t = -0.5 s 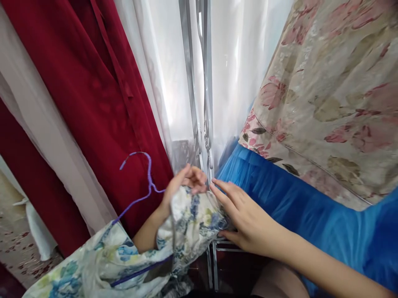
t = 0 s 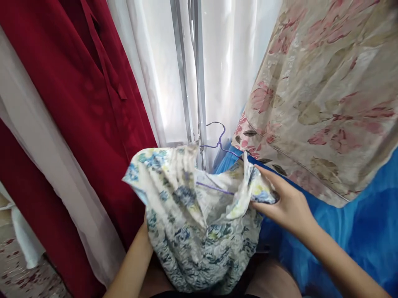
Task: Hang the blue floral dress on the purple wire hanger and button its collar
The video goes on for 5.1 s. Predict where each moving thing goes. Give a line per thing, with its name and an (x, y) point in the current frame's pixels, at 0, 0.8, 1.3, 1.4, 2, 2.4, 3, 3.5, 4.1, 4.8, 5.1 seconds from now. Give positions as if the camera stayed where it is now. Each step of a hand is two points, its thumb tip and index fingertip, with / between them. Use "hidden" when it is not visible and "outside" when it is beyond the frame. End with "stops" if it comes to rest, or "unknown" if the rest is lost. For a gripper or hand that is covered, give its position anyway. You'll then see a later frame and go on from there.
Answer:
blue floral dress: (202, 223) (211, 229) (201, 228) (204, 227) (211, 219) (203, 219) (213, 215) (221, 213) (252, 236) (237, 262) (233, 281)
purple wire hanger: (219, 164) (206, 167) stops
left hand: (159, 188)/(186, 193) (196, 270)/(194, 254) (183, 263)/(173, 256) (192, 261)/(184, 254) (213, 253)/(218, 260) (213, 259)/(219, 262) (198, 171)/(200, 173) (168, 203)/(169, 209) (250, 240)/(253, 235) (217, 267)/(207, 237) (225, 267)/(230, 259)
right hand: (253, 196)/(254, 167) (231, 252)/(231, 262) (225, 245)/(225, 264) (220, 248)/(220, 266) (217, 210)/(213, 220) (216, 175)/(210, 180) (212, 189)/(214, 201) (219, 214)/(218, 225) (249, 225)/(241, 229) (241, 229)/(235, 225) (224, 259)/(226, 255)

